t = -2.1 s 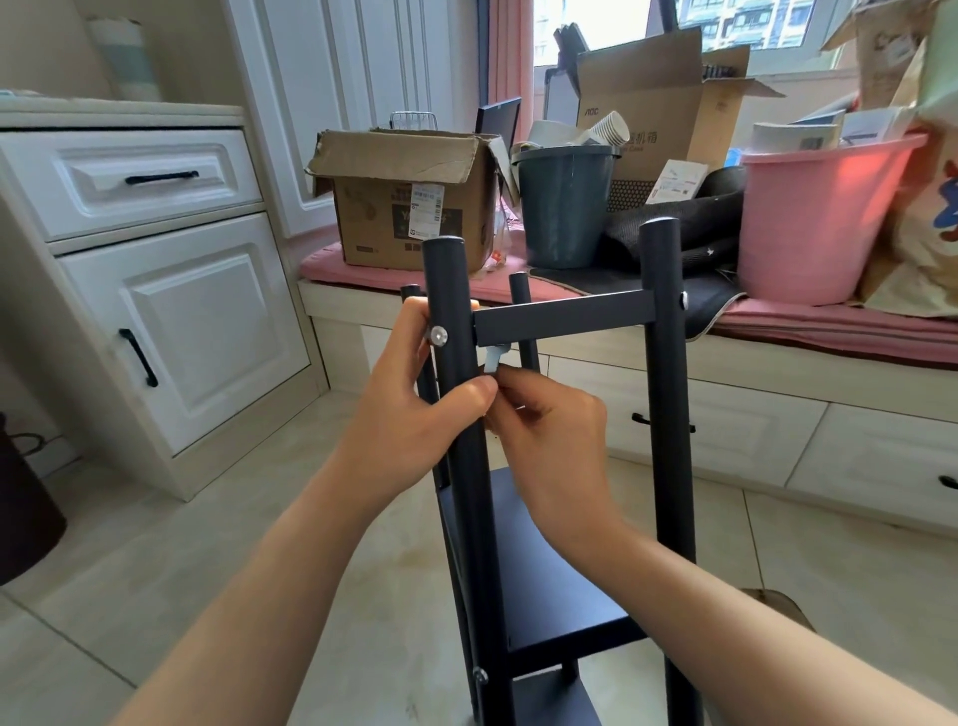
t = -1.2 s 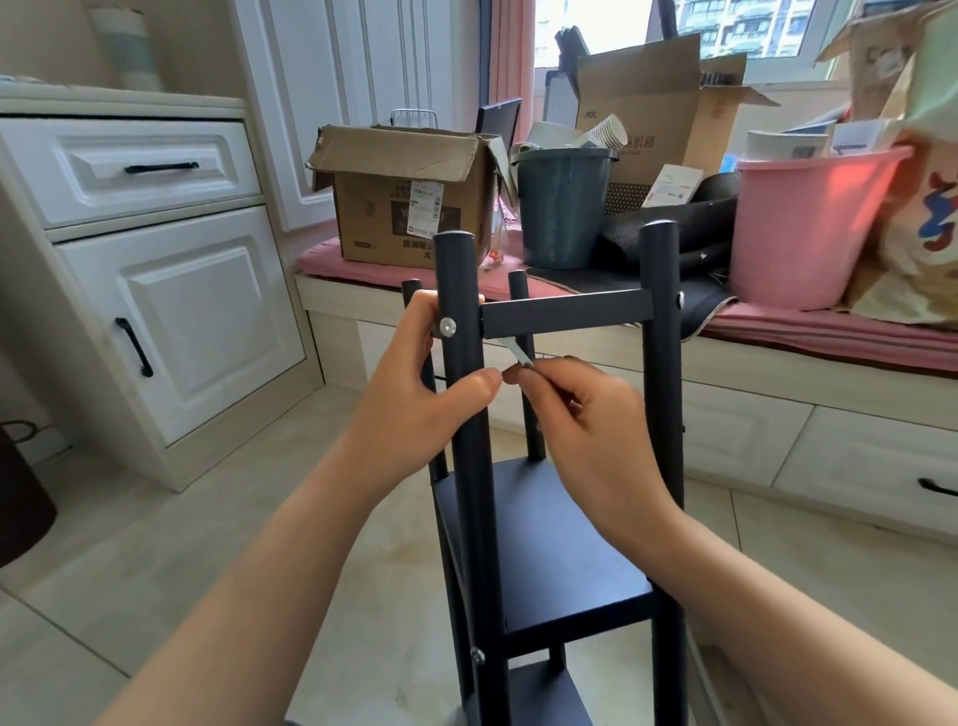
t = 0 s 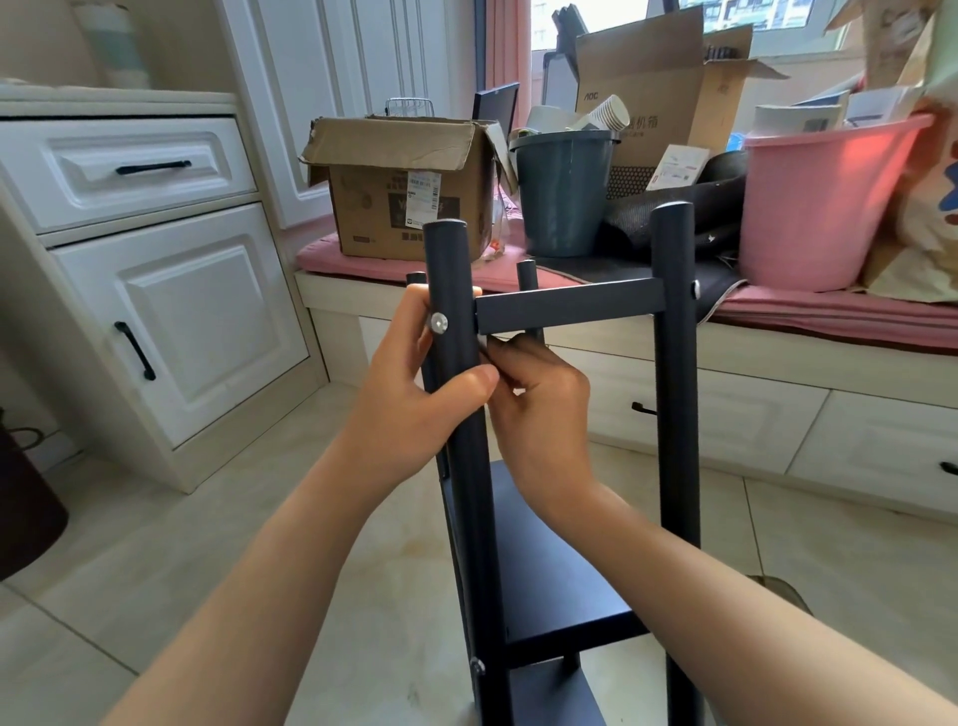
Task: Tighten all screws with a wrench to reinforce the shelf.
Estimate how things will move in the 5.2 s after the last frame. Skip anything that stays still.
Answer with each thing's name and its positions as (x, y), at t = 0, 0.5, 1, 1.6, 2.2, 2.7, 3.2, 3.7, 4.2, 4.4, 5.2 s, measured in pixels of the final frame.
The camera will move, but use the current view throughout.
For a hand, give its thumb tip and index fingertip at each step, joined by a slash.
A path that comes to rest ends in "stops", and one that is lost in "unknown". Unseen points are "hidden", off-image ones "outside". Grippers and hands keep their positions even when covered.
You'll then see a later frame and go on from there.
black three-tier metal shelf: (539, 566) (536, 558) (556, 561) (553, 562) (545, 562) (546, 545) (540, 545) (504, 546) (524, 528) (525, 502) (528, 480)
small silver wrench: (485, 346) (487, 353) (515, 349) (506, 348) (512, 366) (518, 382) (555, 454) (530, 445) (550, 426) (577, 405) hidden
left hand: (490, 366)/(486, 306) (478, 361)/(472, 307) (503, 368)/(496, 313) (508, 369)/(500, 316) (497, 365)/(492, 307) (512, 356)/(500, 311) (515, 343)/(478, 277) (463, 416)/(460, 383) (501, 553)/(535, 507) (503, 520)/(528, 475) (470, 495)/(487, 441)
right hand: (479, 356)/(461, 359) (489, 370)/(479, 403) (517, 364)/(494, 369) (500, 356)/(487, 356) (482, 349)/(462, 350) (514, 392)/(501, 429) (554, 477)/(549, 500) (520, 465)/(507, 492) (548, 443)/(526, 474) (569, 421)/(559, 455) (611, 403)/(578, 408)

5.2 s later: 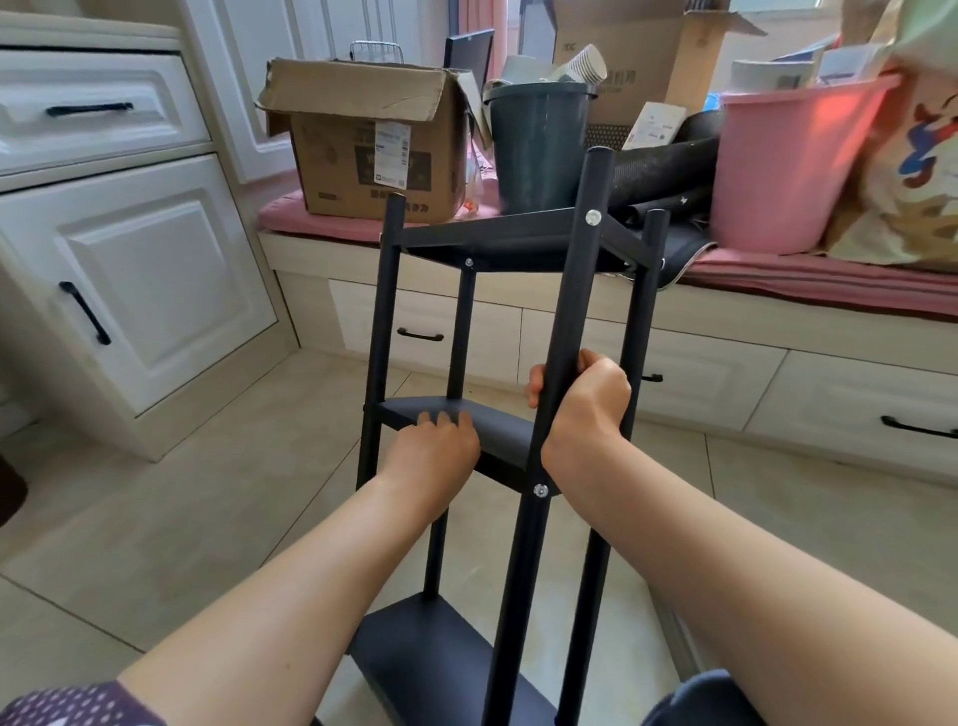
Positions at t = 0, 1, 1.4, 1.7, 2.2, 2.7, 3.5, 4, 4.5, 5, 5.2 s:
black three-tier metal shelf: (497, 434) (499, 417) (527, 436) (533, 434) (494, 423) (445, 412) (486, 411) (491, 416) (494, 421) (502, 423) (502, 422)
small silver wrench: hidden hidden hidden hidden (563, 360) (493, 487) (506, 497) (515, 507) (471, 476) stops
left hand: (441, 451)/(457, 398) (574, 524)/(560, 432) (591, 539)/(575, 490) (603, 471)/(580, 503) (512, 431)/(505, 450) (443, 373)/(450, 398) (447, 366)/(451, 414) (458, 389)/(461, 417) (479, 419)/(450, 412) stops
right hand: (577, 357)/(545, 361) (602, 354)/(573, 362) (647, 380)/(625, 370) (658, 370)/(630, 368) (575, 373)/(552, 393) (502, 484)/(499, 516) (517, 492)/(501, 513) (515, 513)/(513, 524) (476, 484)/(459, 495) (478, 491)/(460, 491) (478, 485)/(462, 484)

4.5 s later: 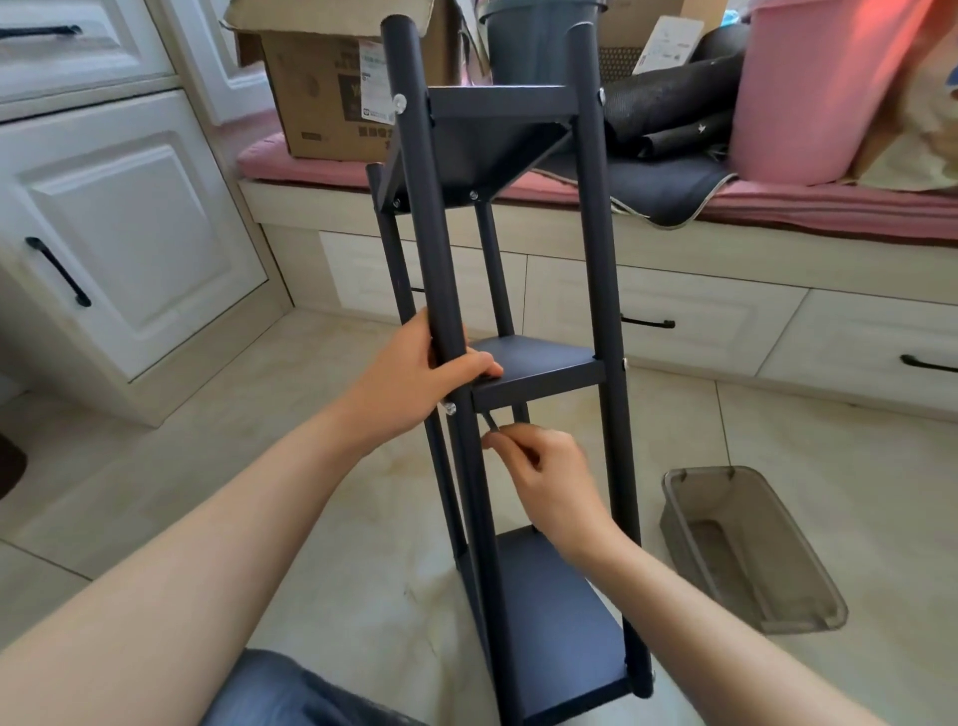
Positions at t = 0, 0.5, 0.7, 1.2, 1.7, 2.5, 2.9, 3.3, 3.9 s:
right hand: (498, 433)/(479, 445) (499, 440)/(480, 441) (499, 434)/(482, 434) (483, 432)/(469, 440) (464, 418)/(458, 432) (504, 441)/(483, 442) (501, 433)/(484, 432) (486, 421)/(476, 440) (469, 413)/(463, 425)

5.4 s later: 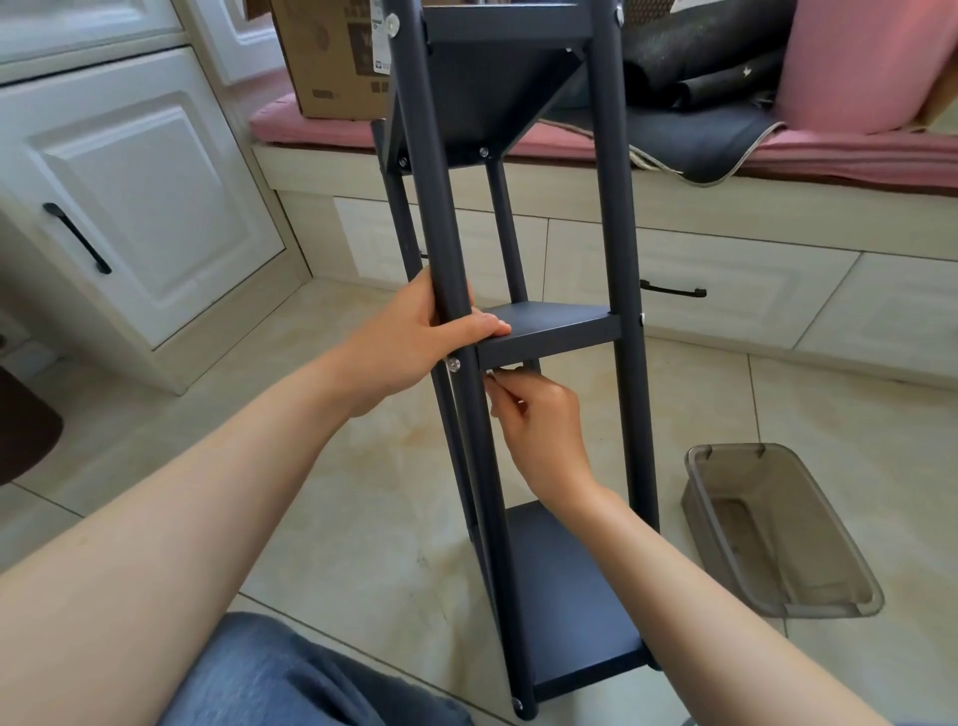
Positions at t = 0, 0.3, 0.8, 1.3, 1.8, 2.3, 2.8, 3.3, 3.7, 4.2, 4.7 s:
black three-tier metal shelf: (534, 325) (532, 323) (534, 322) (531, 328) (534, 331) (528, 330) (507, 336) (516, 342) (509, 339) (492, 340) (485, 345)
small silver wrench: (491, 374) (496, 385) (503, 402) (510, 419) (622, 427) (586, 424) (540, 469) (510, 503) (494, 512) (542, 422) (491, 420)
left hand: (511, 320)/(476, 314) (509, 322)/(475, 316) (507, 321)/(473, 315) (514, 327)/(480, 322) (510, 322)/(489, 317) (482, 318)/(471, 290) (435, 339)/(416, 295) (397, 282)/(344, 174) (547, 294)/(501, 243) (491, 303)/(450, 234) (476, 321)/(446, 247)
right hand: (489, 380)/(483, 401) (483, 375)/(474, 381) (473, 383)/(466, 393) (516, 429)/(513, 453) (628, 443)/(624, 457) (595, 440)/(589, 460) (560, 479)/(547, 478) (529, 516)/(517, 513) (513, 518)/(502, 514) (545, 441)/(538, 452) (499, 438)/(482, 446)

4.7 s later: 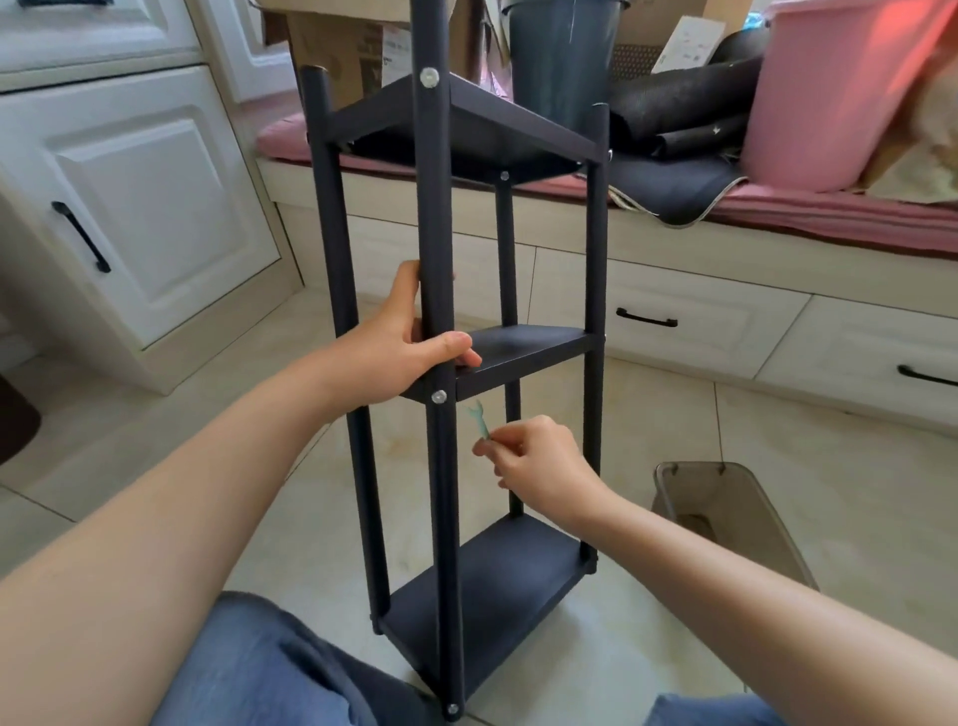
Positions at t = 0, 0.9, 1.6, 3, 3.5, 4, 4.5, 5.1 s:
black three-tier metal shelf: (482, 356) (495, 360) (470, 354) (453, 354) (459, 353) stops
small silver wrench: (482, 425) (450, 423) (425, 420) (408, 416) stops
left hand: (476, 335)/(452, 271) (445, 358)/(442, 294) (407, 348)/(396, 288) (377, 347)/(364, 296) (383, 349)/(369, 293) (387, 349)/(375, 294) stops
right hand: (488, 441)/(472, 449) (452, 428)/(437, 433) (433, 424)/(420, 429) (417, 425)/(407, 427) (417, 422)/(413, 431) (411, 414)/(406, 416) (404, 414)/(400, 415) (415, 413)/(409, 416)

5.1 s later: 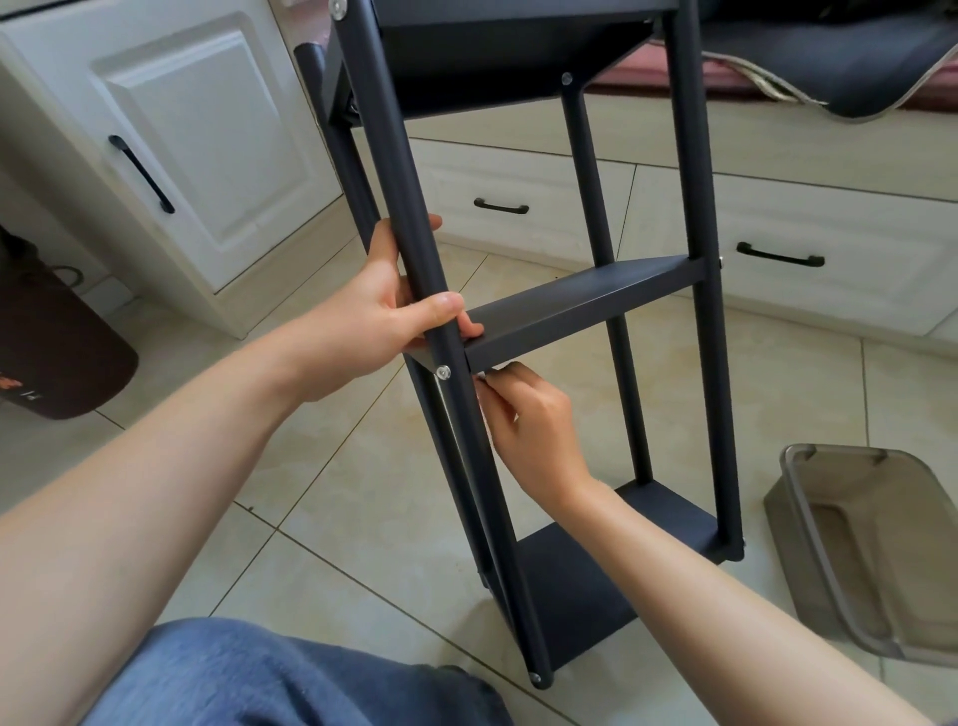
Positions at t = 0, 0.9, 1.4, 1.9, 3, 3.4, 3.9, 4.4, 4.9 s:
black three-tier metal shelf: (557, 304) (561, 306) (563, 304) (558, 302) (549, 310) (559, 313) (600, 325) (620, 317) (677, 318)
small silver wrench: (482, 376) (493, 375) (489, 375) hidden (523, 387) (719, 339) (765, 279) (784, 260) (860, 198)
left hand: (458, 293)/(443, 222) (466, 294)/(448, 218) (467, 292)/(453, 219) (459, 286)/(444, 222) (459, 299)/(438, 225) (468, 316)/(446, 230) (461, 331)/(455, 250) (451, 312)/(446, 243) (466, 288)/(446, 224)
right hand: (485, 379)/(478, 381) (500, 380)/(494, 383) (496, 380)/(492, 385) (477, 362)/(470, 361) (535, 404)/(529, 411) (748, 349)/(737, 378) (761, 292)/(748, 314) (802, 288)/(773, 308) (866, 237)/(829, 258)

